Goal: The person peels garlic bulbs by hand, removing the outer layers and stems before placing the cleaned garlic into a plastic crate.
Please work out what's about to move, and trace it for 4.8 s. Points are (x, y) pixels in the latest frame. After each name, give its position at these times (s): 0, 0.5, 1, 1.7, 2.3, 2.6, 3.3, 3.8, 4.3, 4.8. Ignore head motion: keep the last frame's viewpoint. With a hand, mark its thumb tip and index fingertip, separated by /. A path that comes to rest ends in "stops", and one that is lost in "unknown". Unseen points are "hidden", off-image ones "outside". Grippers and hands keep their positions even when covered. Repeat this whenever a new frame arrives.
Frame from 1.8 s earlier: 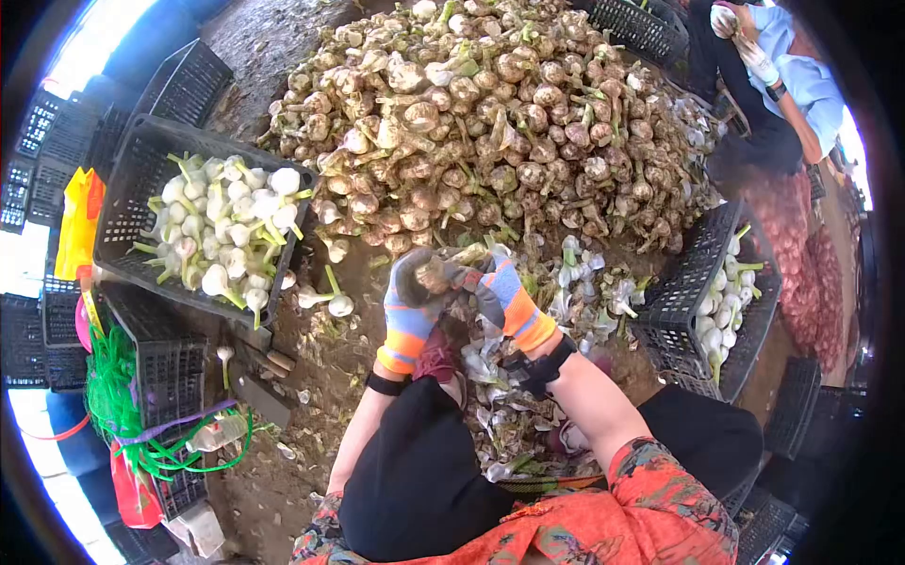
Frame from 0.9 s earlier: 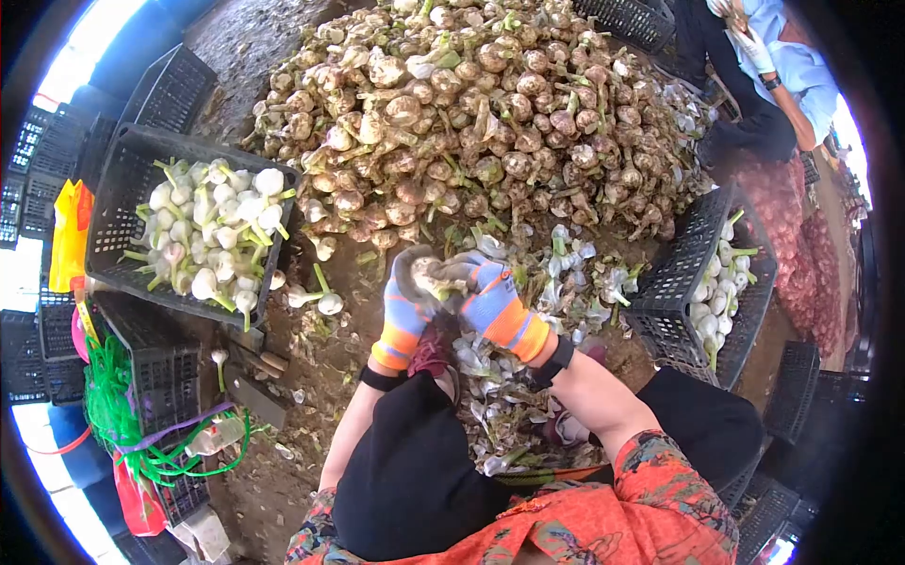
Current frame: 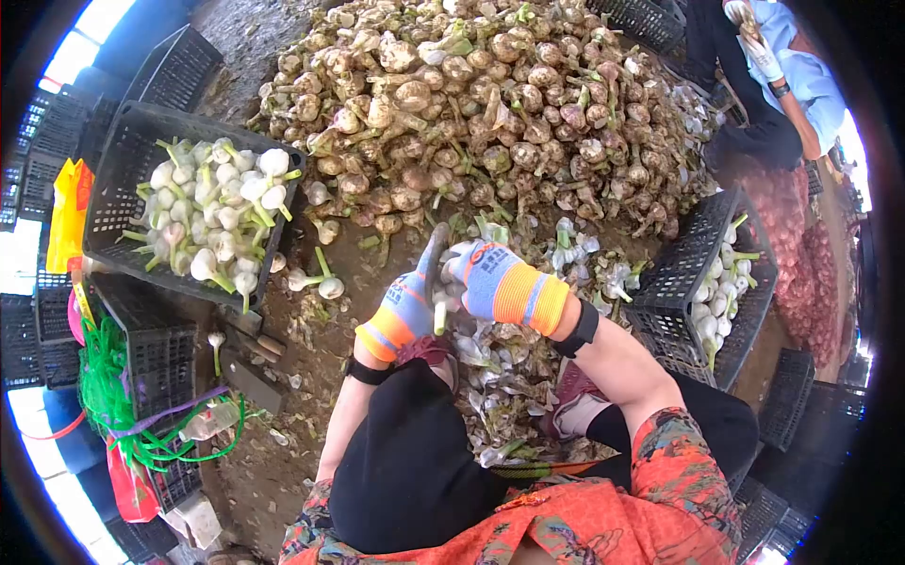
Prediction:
garlic bulb with stem: (447, 290) (423, 259) hidden hidden hidden hidden hidden hidden hidden hidden
large garlic bulb with stem: hidden hidden (408, 190) (391, 225) (371, 248) (393, 246) (422, 256) (417, 251) (420, 246) (426, 263)
left hand: (456, 301)/(440, 231) (408, 245)/(424, 234) (209, 248)/(233, 204) (383, 252)/(356, 231) (379, 249)/(372, 231) (401, 254)/(381, 229) (434, 268)/(415, 238) (432, 263)/(407, 238) (427, 267)/(404, 228) (395, 246)/(398, 222)
right hand: (452, 297)/(446, 277) (455, 262)/(456, 252) (416, 209)/(403, 188) (410, 225)/(402, 202) (401, 249)/(391, 229) (436, 233)/(428, 220) (440, 240)/(429, 232) (456, 250)/(441, 233) (464, 256)/(454, 242) (461, 255)/(452, 237)

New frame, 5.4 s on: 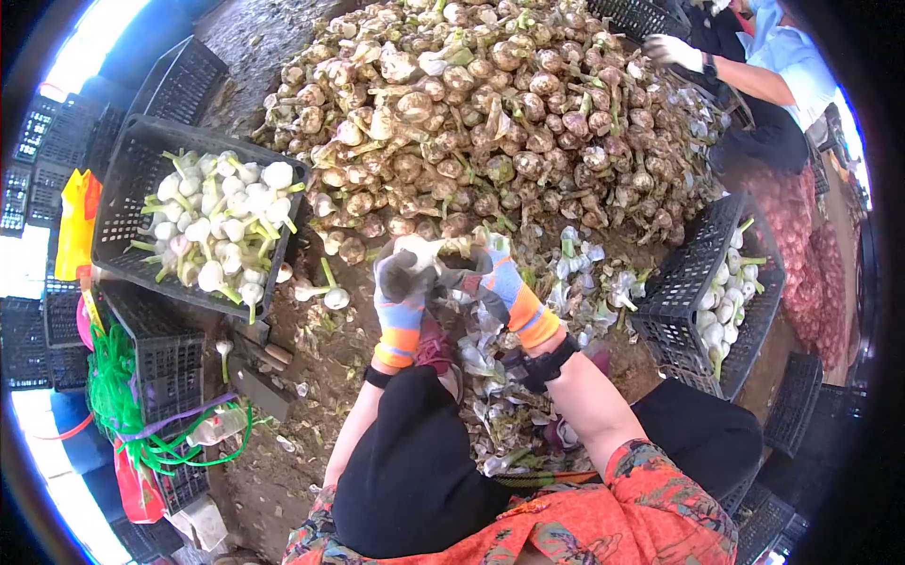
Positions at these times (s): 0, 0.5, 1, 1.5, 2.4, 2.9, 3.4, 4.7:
large garlic bulb with stem: (416, 256) (428, 262) (445, 295) (424, 272) (455, 250) (422, 268) (719, 296) hidden
left hand: (427, 274)/(411, 259) (423, 273)/(416, 244) (436, 310)/(441, 266) (424, 272)/(417, 255) (434, 266)/(438, 251) (406, 272)/(417, 248) (426, 264)/(413, 243) (454, 272)/(440, 243)
right hand: (460, 272)/(453, 241) (466, 272)/(460, 255) (497, 254)/(489, 243) (446, 280)/(444, 269) (489, 267)/(485, 230) (531, 237)/(520, 227) (670, 263)/(660, 240) (482, 271)/(476, 255)

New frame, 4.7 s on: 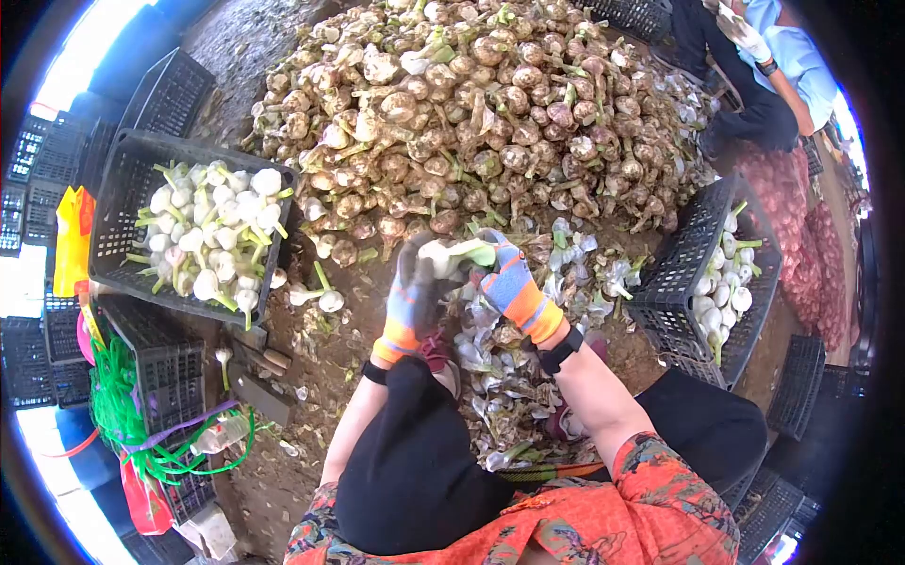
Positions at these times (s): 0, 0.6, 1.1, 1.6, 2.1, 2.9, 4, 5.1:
garlic bulb with stem: (438, 258) (435, 273) (437, 261) (371, 259) hidden hidden hidden hidden
garlic bulb with stem: (445, 222) (445, 222) (445, 222) (445, 222) (417, 248) (427, 274) (421, 274) (418, 276)
left hand: (442, 268)/(427, 240) (456, 293)/(434, 241) (449, 282)/(426, 239) (335, 259)/(343, 234) (389, 257)/(410, 252) (451, 292)/(418, 240) (436, 281)/(419, 249) (411, 269)/(406, 253)
right hand: (471, 267)/(464, 251) (497, 263)/(494, 238) (464, 273)/(463, 256) (499, 257)/(506, 243) (422, 273)/(417, 250) (434, 265)/(438, 246) (460, 280)/(452, 265) (441, 290)/(447, 268)

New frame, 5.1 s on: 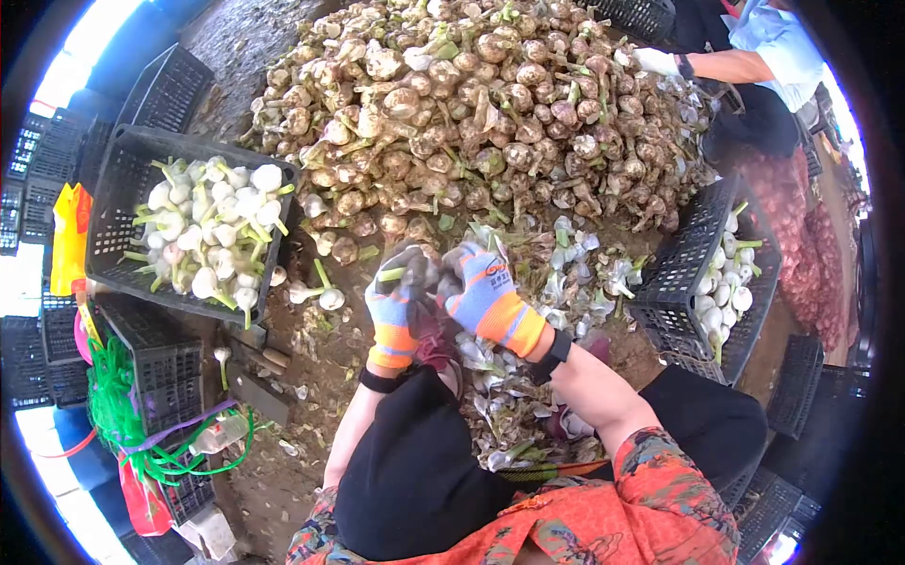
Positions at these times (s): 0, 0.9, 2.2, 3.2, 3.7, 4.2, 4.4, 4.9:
garlic bulb with stem: hidden hidden (396, 249) (412, 259) (426, 272) (429, 284) (436, 291) (415, 273)
left hand: (416, 267)/(410, 250) (342, 290)/(300, 276) (409, 265)/(388, 232) (423, 270)/(403, 246) (428, 276)/(428, 252) (456, 295)/(429, 241) (456, 302)/(432, 247) (397, 278)/(399, 261)
right hand: (446, 288)/(451, 266) (570, 233)/(535, 226) (455, 235)/(438, 225) (442, 264)/(433, 246) (453, 270)/(442, 256) (451, 283)/(442, 265) (454, 287)/(451, 271) (461, 259)/(469, 238)

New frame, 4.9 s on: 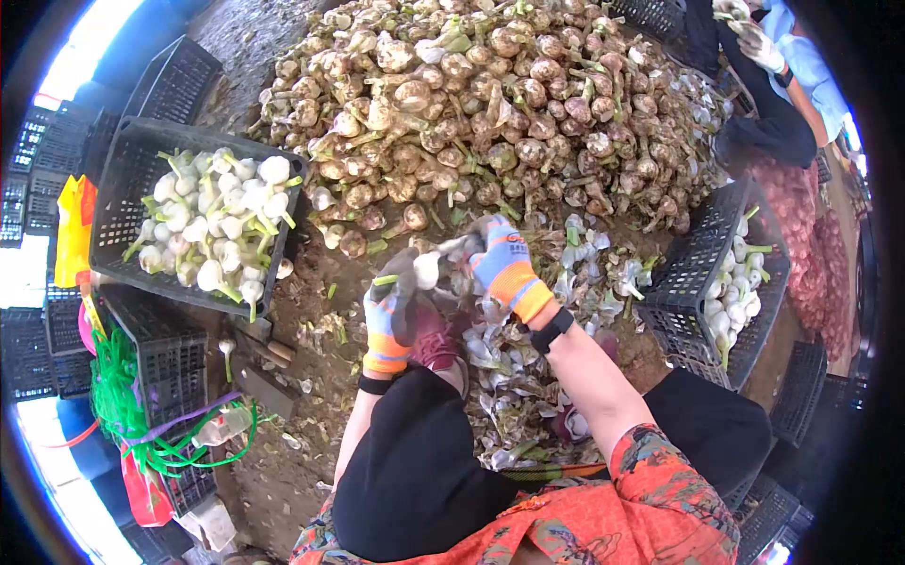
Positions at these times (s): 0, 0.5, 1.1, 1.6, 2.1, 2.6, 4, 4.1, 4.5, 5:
garlic bulb with stem: (414, 216) (414, 216) (383, 227) (406, 259) (407, 253) (425, 274) (144, 233) stops
left hand: (405, 274)/(408, 257) (300, 253)/(295, 230) (370, 254)/(378, 248) (431, 268)/(395, 242) (412, 258)/(405, 237) (451, 292)/(427, 242) (224, 263)/(244, 226) (303, 259)/(313, 240) (433, 277)/(405, 242) (414, 264)/(410, 242)
right hand: (472, 256)/(479, 235) (417, 220)/(416, 211) (395, 243)/(388, 220) (427, 247)/(425, 223) (448, 262)/(441, 238) (483, 244)/(477, 234) (438, 265)/(437, 245) (429, 265)/(426, 243) (430, 262)/(428, 241) (465, 263)/(450, 244)

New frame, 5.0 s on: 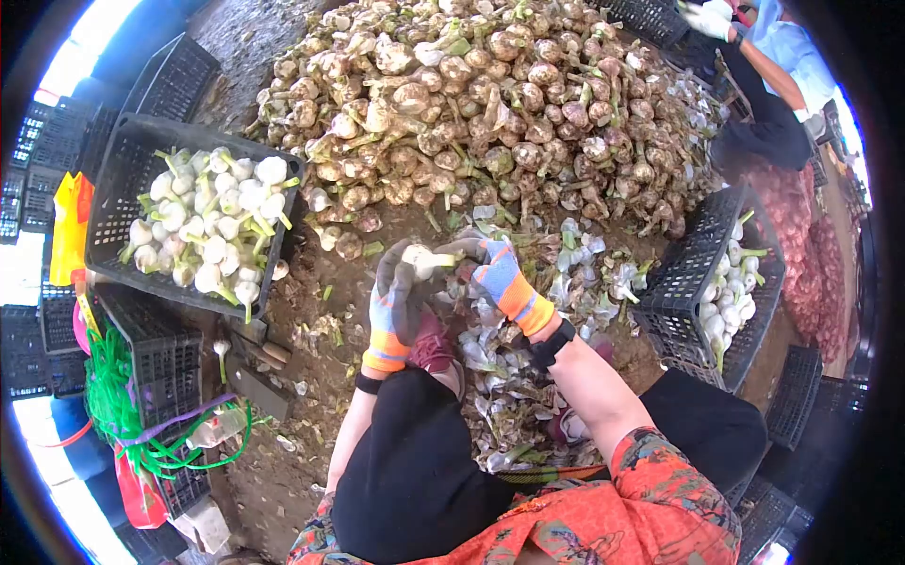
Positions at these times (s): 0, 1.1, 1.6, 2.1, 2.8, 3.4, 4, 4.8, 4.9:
garlic bulb with stem: (417, 260) (423, 263) (424, 278) (434, 288) (405, 280) hidden hidden hidden hidden
heap of garlic peels: (506, 381) (506, 381) (506, 381) (506, 381) (506, 381) (506, 375) (519, 414) stops
left hand: (411, 267)/(407, 245) (415, 269)/(417, 246) (435, 280)/(421, 260) (456, 302)/(438, 252) (372, 272)/(389, 243) (392, 236)/(383, 216) (446, 272)/(438, 247) (421, 258)/(430, 250) (438, 268)/(424, 248)
right hand: (462, 266)/(447, 247) (459, 265)/(452, 237) (455, 278)/(446, 267) (454, 293)/(448, 273) (499, 243)/(506, 227) (512, 360)/(500, 332) (488, 253)/(486, 239) (442, 272)/(437, 244) (471, 247)/(471, 228)

